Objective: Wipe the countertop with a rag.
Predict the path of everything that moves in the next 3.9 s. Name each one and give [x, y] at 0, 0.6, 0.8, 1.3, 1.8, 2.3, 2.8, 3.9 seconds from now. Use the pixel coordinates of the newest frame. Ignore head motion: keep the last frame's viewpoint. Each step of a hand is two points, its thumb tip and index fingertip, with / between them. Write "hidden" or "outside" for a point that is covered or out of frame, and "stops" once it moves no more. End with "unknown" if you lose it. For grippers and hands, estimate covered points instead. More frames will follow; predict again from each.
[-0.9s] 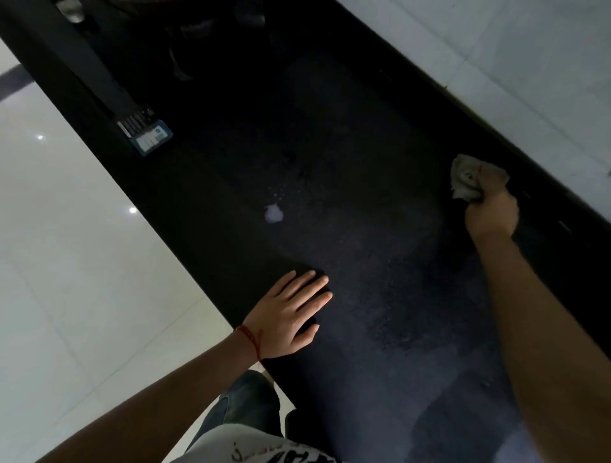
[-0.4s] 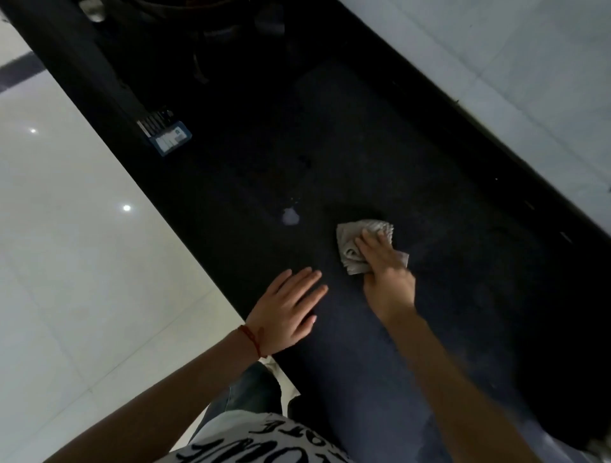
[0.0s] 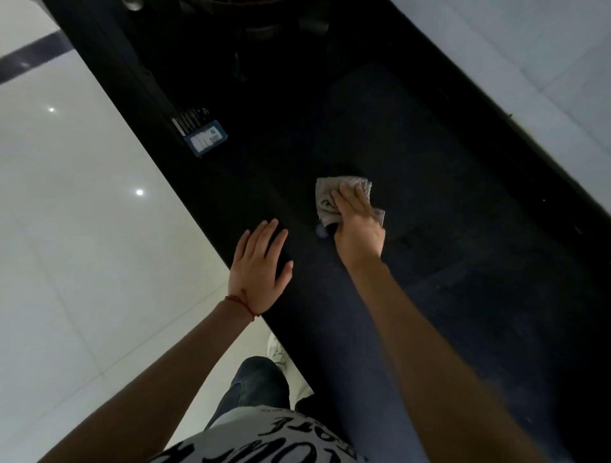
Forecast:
gray rag: [345, 200] [330, 209] [327, 229] [326, 262] [324, 284] [167, 323] [135, 248] outside
left hand: [288, 259]/[280, 232] [286, 257]/[279, 230] [280, 255]/[274, 230] [269, 258]/[264, 233] [268, 334]/[264, 304] [97, 407]/[95, 389] outside outside
right hand: [341, 220]/[335, 189] [336, 227]/[321, 202] [330, 249]/[314, 227] [338, 282]/[315, 257] [333, 312]/[315, 283] [184, 325]/[167, 307] [138, 250]/[141, 236] outside

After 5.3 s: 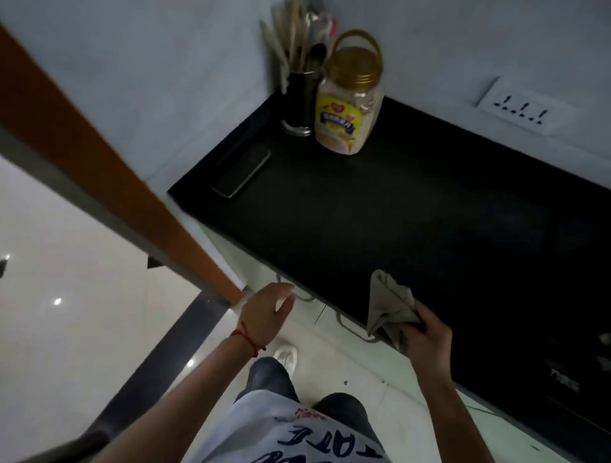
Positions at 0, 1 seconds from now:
gray rag: [390, 305] [422, 137]
left hand: [295, 293]/[294, 290] [336, 241]/[337, 224]
right hand: [400, 325]/[394, 296] [429, 143]/[433, 126]

